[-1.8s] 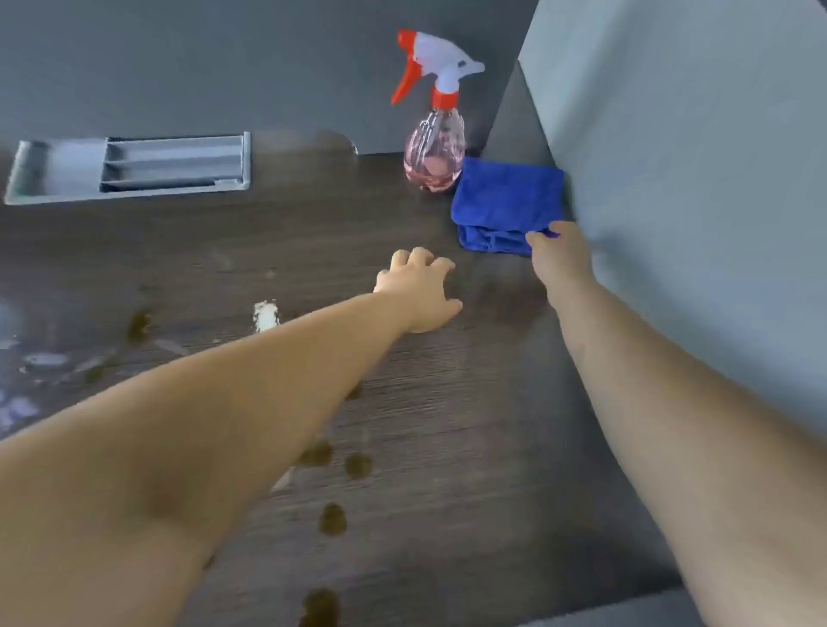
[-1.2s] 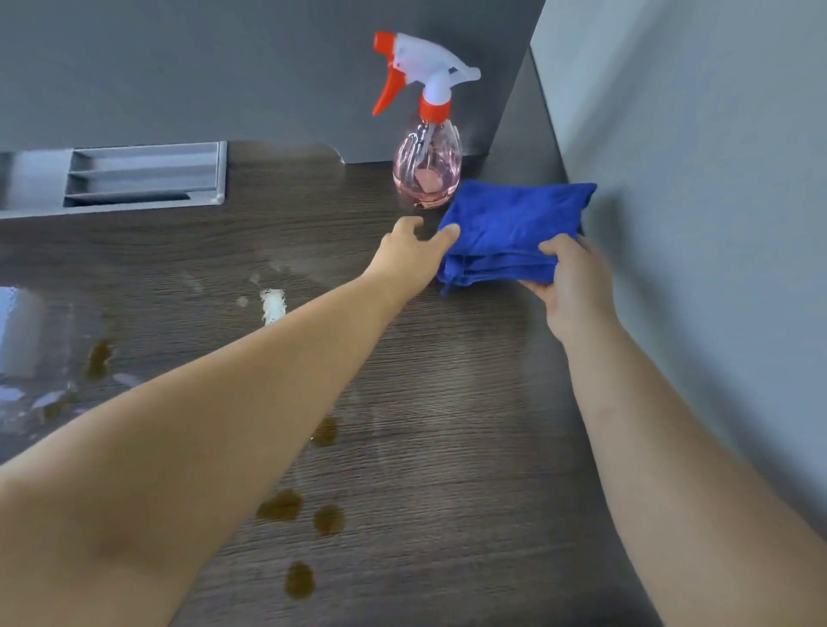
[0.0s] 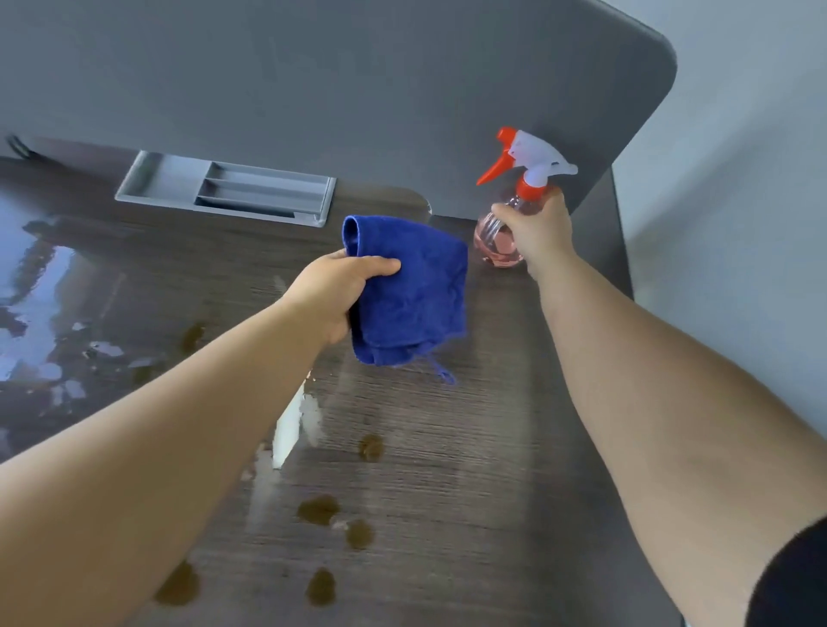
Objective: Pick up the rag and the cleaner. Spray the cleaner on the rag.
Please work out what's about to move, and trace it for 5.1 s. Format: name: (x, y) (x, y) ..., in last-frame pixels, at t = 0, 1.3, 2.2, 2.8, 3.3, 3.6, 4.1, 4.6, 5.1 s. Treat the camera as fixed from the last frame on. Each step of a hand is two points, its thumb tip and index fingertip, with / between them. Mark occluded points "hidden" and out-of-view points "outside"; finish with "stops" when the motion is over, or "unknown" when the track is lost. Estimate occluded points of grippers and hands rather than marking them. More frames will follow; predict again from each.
blue rag: (408, 291) outside outside outside outside outside outside outside outside
pink spray bottle with white and orange trigger: (514, 213) outside outside outside outside outside outside outside outside
left hand: (400, 266)/(395, 251) outside outside outside outside outside outside outside outside
right hand: (491, 202)/(523, 188) outside outside outside outside outside outside outside outside

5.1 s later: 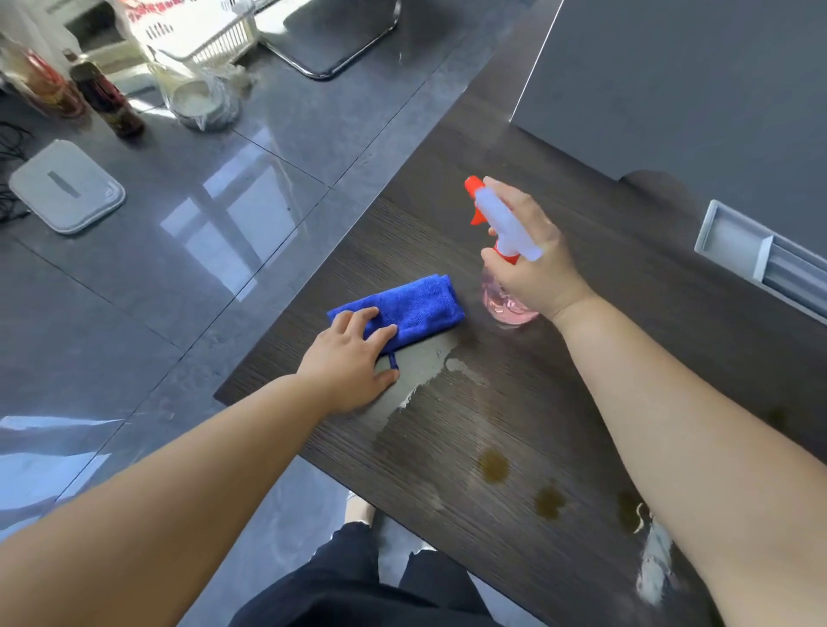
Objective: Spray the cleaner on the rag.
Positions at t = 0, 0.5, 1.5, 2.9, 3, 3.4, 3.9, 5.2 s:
blue rag: (401, 312) (401, 312) (401, 312) (401, 312) (401, 312) (398, 311) (390, 322) (392, 330)
pink spray bottle with white and orange trigger: (509, 271) (517, 321) (483, 403) (480, 400) (488, 399) (499, 403) (474, 402) (479, 399)
left hand: (402, 364)/(397, 315) (391, 365)/(387, 324) (378, 391)/(391, 332) (384, 377)/(397, 329) (389, 367)/(395, 324) (417, 367)/(417, 305) (400, 383)/(407, 322) (386, 384)/(402, 336)
right hand: (494, 254)/(482, 189) (477, 283)/(462, 261) (433, 344)/(442, 322) (432, 340)/(435, 334) (435, 339)/(438, 336) (441, 343)/(437, 335) (425, 341)/(425, 341) (414, 347)/(411, 341)

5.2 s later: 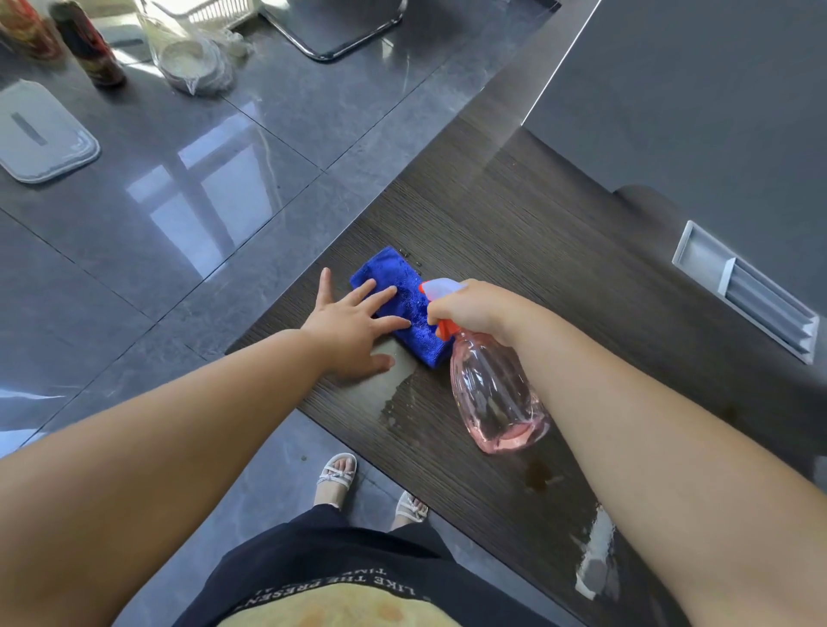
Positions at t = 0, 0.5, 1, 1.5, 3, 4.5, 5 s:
pink spray bottle with white and orange trigger: (487, 374) (502, 395) (500, 387) (509, 402) (493, 377) (518, 419) (528, 333)
left hand: (398, 355)/(414, 312) (383, 357)/(408, 315) (384, 357)/(409, 316) (384, 357)/(409, 316) (382, 359)/(408, 317) (408, 356)/(429, 323) (418, 319)/(428, 281)
right hand: (432, 320)/(426, 316) (434, 344)/(442, 339) (437, 333)/(432, 329) (446, 347)/(443, 337) (429, 326)/(424, 317) (465, 359)/(469, 356) (510, 281)/(500, 251)

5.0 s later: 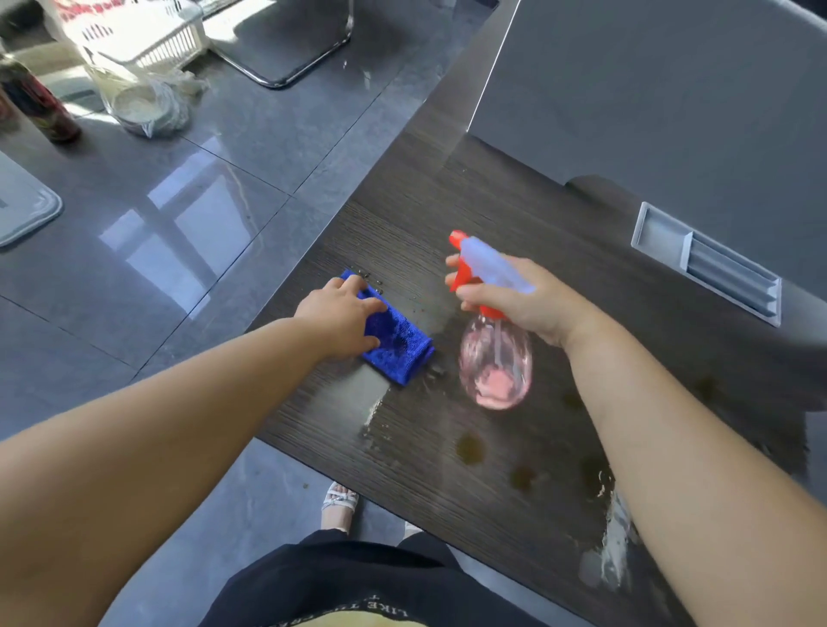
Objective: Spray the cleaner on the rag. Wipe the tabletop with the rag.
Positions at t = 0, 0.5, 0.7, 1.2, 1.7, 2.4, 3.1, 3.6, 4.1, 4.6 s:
blue rag: (382, 331) (385, 328) (385, 328) (385, 328) (373, 325) (438, 383) (454, 414) (438, 448) (475, 469) (497, 483)
pink spray bottle with white and orange trigger: (492, 337) (471, 255) (470, 258) (453, 209) (437, 226) stops
left hand: (382, 339)/(389, 299) (388, 349)/(388, 303) (390, 350)/(390, 303) (394, 359)/(387, 302) (368, 331)/(370, 295) (427, 357)/(429, 309) (414, 457)/(412, 419) (393, 455)/(397, 440) (396, 450)/(403, 408) (416, 437)/(427, 407)
right hand: (458, 293)/(446, 264) (466, 200)/(476, 183) (430, 263)/(483, 232) (430, 229)/(457, 204) (379, 336)/(400, 306) (431, 381)/(423, 348) (439, 440)/(440, 391) (426, 503)/(434, 454) (460, 503)/(465, 461) (482, 517)/(495, 475)

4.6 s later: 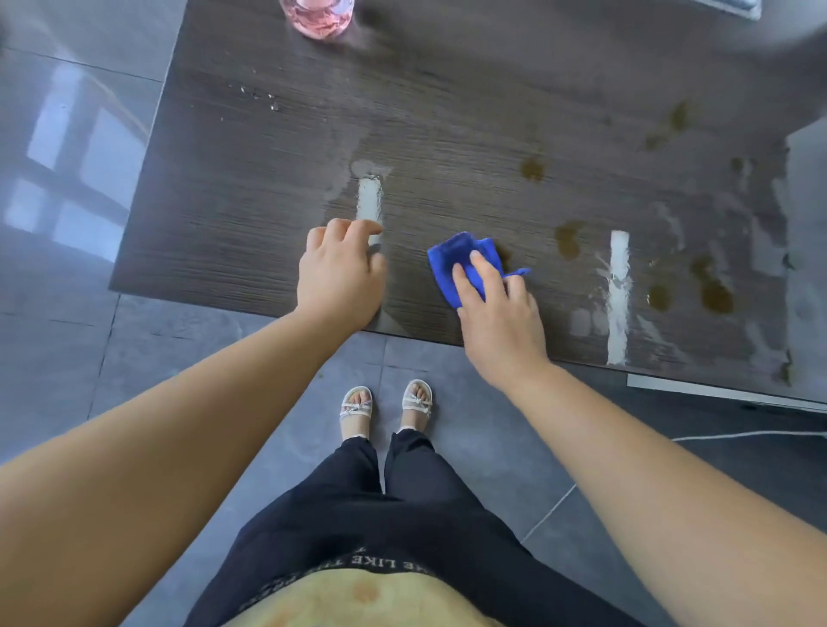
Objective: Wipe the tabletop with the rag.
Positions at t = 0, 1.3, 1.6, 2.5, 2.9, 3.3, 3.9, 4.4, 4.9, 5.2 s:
blue rag: (470, 274) (506, 219) (522, 260) (547, 229) (548, 211) (515, 213) (529, 151) (503, 121) (453, 107) (498, 86)
left hand: (367, 248)/(372, 218) (393, 245)/(396, 220) (417, 237)/(409, 215) (426, 227)/(413, 207) (430, 236)/(413, 210) (434, 231)/(415, 212) (435, 224)/(416, 219) (390, 178)/(384, 146) (406, 192)/(385, 144) (399, 179)/(379, 139)
right hand: (466, 314)/(468, 270) (480, 251)/(497, 211) (510, 295)/(511, 259) (529, 261)/(533, 222) (536, 244)/(535, 209) (513, 246)/(501, 216) (502, 180)/(516, 137) (474, 151)/(488, 108) (438, 147)/(441, 101) (482, 111)/(490, 70)

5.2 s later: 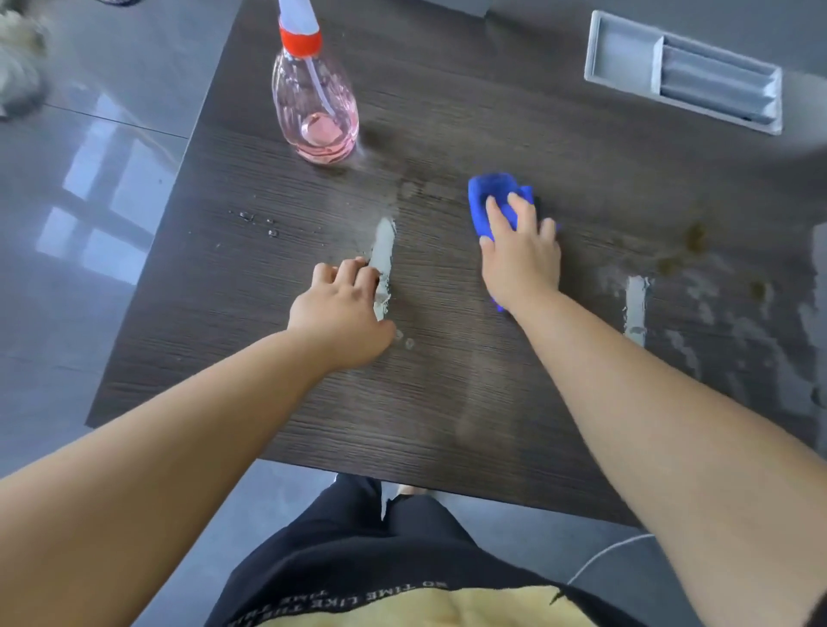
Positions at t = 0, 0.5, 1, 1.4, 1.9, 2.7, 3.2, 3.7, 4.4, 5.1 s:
blue rag: (503, 215) (486, 204) (459, 229) (479, 262) (477, 306) (570, 376) (588, 404) (583, 453) (682, 425) (647, 479)
left hand: (394, 314)/(377, 266) (374, 294)/(362, 248) (355, 298)/(345, 254) (349, 361)/(353, 319) (366, 395)/(359, 355) (447, 434)/(448, 392) (503, 421)/(511, 383) (557, 441)/(565, 402) (598, 448)/(590, 415) (606, 448)/(587, 406)
right hand: (487, 233)/(496, 192) (467, 224)/(479, 184) (433, 255)/(443, 212) (469, 288)/(468, 251) (454, 340)/(457, 298) (556, 404)/(558, 361) (560, 427)/(567, 389) (571, 482)/(558, 450) (660, 450)/(672, 417) (647, 507)/(638, 473)

